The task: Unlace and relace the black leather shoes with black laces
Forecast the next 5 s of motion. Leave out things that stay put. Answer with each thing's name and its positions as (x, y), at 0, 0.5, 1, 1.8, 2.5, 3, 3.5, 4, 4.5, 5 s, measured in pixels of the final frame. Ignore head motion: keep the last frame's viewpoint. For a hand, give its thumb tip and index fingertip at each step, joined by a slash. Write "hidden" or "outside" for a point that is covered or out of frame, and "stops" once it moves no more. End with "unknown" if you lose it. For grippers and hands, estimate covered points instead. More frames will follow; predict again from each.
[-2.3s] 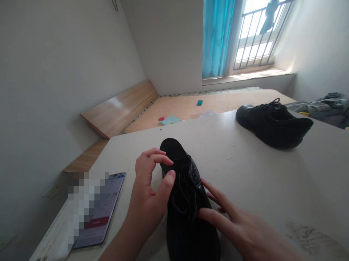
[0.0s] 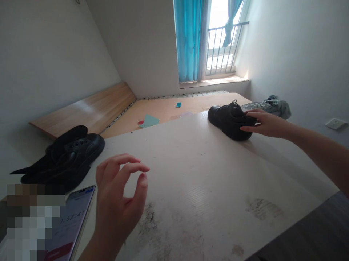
black leather shoe: (232, 121) (192, 144) (176, 201) (172, 191) (176, 188) (169, 184) (168, 190) (170, 193) (166, 195) (170, 194)
black shoelace: (233, 105) (191, 118) (168, 161) (169, 167) (189, 162) (153, 169) (145, 200) (159, 171) (156, 173) (141, 175)
left hand: (141, 173)/(147, 172) (132, 166)/(136, 165) (150, 173)/(158, 164) (162, 186)/(161, 180) (162, 187)/(164, 183) (139, 195)/(138, 224) (90, 199)/(100, 249) (156, 175)/(160, 175) (158, 174)/(156, 191) (105, 181)/(109, 225)
right hand: (239, 125)/(241, 121) (205, 155)/(212, 158) (185, 246)/(195, 238) (175, 168)/(184, 177) (210, 124)/(223, 144) (179, 173)/(168, 166) (179, 198)/(191, 197) (176, 168)/(167, 166) (176, 176)/(168, 174) (175, 174)/(180, 179)

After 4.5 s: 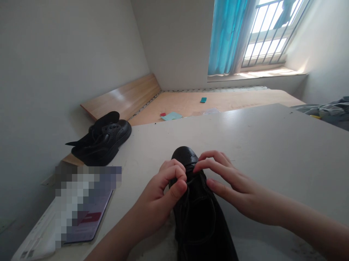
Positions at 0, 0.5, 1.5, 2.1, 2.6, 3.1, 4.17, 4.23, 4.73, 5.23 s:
black shoelace: (189, 178) (174, 185) (195, 172) (214, 162) (196, 177) (191, 179) (211, 172) (214, 167) (229, 152) (208, 194)
left hand: (189, 178)/(180, 193) (136, 176)/(134, 220) (165, 177)/(173, 212) (167, 184)/(163, 236) (184, 176)/(190, 178) (179, 168)/(174, 189) (191, 183)/(202, 177) (190, 183)/(200, 179) (187, 181)/(184, 184) (176, 167)/(172, 181)
right hand: (205, 183)/(193, 176) (205, 181)/(208, 186) (216, 168)/(228, 180) (239, 152)/(232, 160) (219, 181)/(216, 190) (210, 177)/(200, 178) (225, 153)/(231, 175) (237, 143)/(245, 169) (281, 122)/(286, 140) unknown

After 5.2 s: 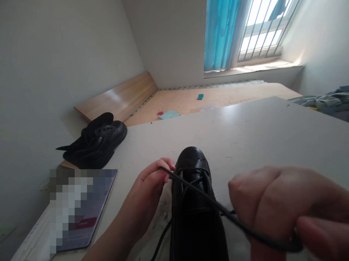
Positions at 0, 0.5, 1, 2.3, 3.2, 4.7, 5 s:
black leather shoe: (197, 207) (197, 209) (196, 211) (198, 214) (198, 214) (206, 211) (199, 203)
black shoelace: (203, 194) (156, 206) (165, 197) (174, 165) (164, 151) (193, 160) (218, 174)
left hand: (169, 167)/(166, 183) (152, 156)/(161, 186) (158, 185)/(173, 174) (148, 157)/(147, 157) unknown

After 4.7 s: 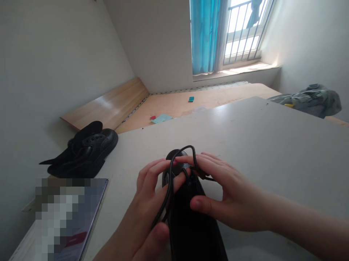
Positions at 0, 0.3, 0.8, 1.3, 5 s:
black leather shoe: (191, 210) (187, 204) (193, 207) (193, 217) (188, 211)
black shoelace: (177, 163) (199, 175) (232, 164) (217, 154) (216, 170)
left hand: (173, 226)/(187, 175) (195, 222)/(207, 199) (174, 209)/(188, 177) (173, 209)/(188, 181) (171, 191)/(179, 188)
right hand: (185, 203)/(175, 166) (183, 251)/(170, 201) (211, 131)/(218, 142) (205, 136)/(201, 142) unknown

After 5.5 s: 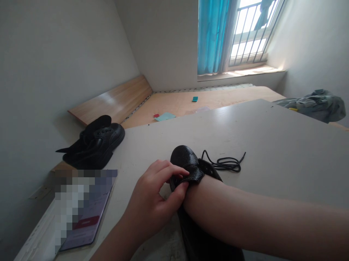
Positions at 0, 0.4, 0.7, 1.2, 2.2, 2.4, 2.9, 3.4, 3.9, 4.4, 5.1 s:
black leather shoe: (198, 202) (198, 203) (198, 203) (196, 205) (203, 207) (203, 206) (204, 206) (204, 206) (205, 207) (205, 211) (199, 220)
black insole: hidden hidden hidden hidden (203, 142) (210, 152) (213, 152) (214, 154) (211, 155) (231, 201) (207, 215)
left hand: (182, 180)/(189, 179) (182, 180)/(187, 178) (183, 180)/(187, 179) (184, 179)/(189, 179) (178, 198)/(204, 183) (177, 199)/(204, 184) (178, 197)/(205, 182) (181, 197)/(208, 186) (185, 202)/(208, 176) (187, 203)/(208, 188) (194, 204)/(206, 183)

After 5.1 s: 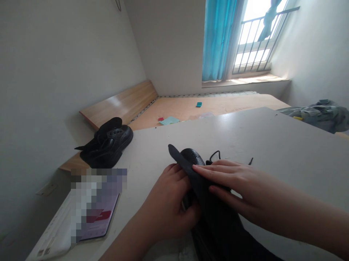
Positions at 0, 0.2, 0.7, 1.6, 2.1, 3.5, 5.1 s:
black leather shoe: (208, 214) (212, 214) (206, 212) (212, 211) (219, 206) (214, 218) hidden
black shoelace: (217, 157) (217, 157) (217, 157) (217, 157) (217, 157) (207, 181) hidden
black insole: (217, 208) (213, 206) (207, 204) (211, 203) (217, 194) (214, 201) hidden
left hand: (202, 202)/(214, 183) (207, 206)/(212, 176) (175, 172)/(195, 176) (177, 170)/(177, 198) (198, 195)/(215, 188) (193, 173)/(194, 187) (117, 153)/(100, 146)
right hand: (210, 187)/(188, 171) (208, 192)/(191, 168) (197, 206)/(182, 170) (207, 186)/(190, 179) (218, 145)/(206, 138) (211, 170)/(211, 175) unknown

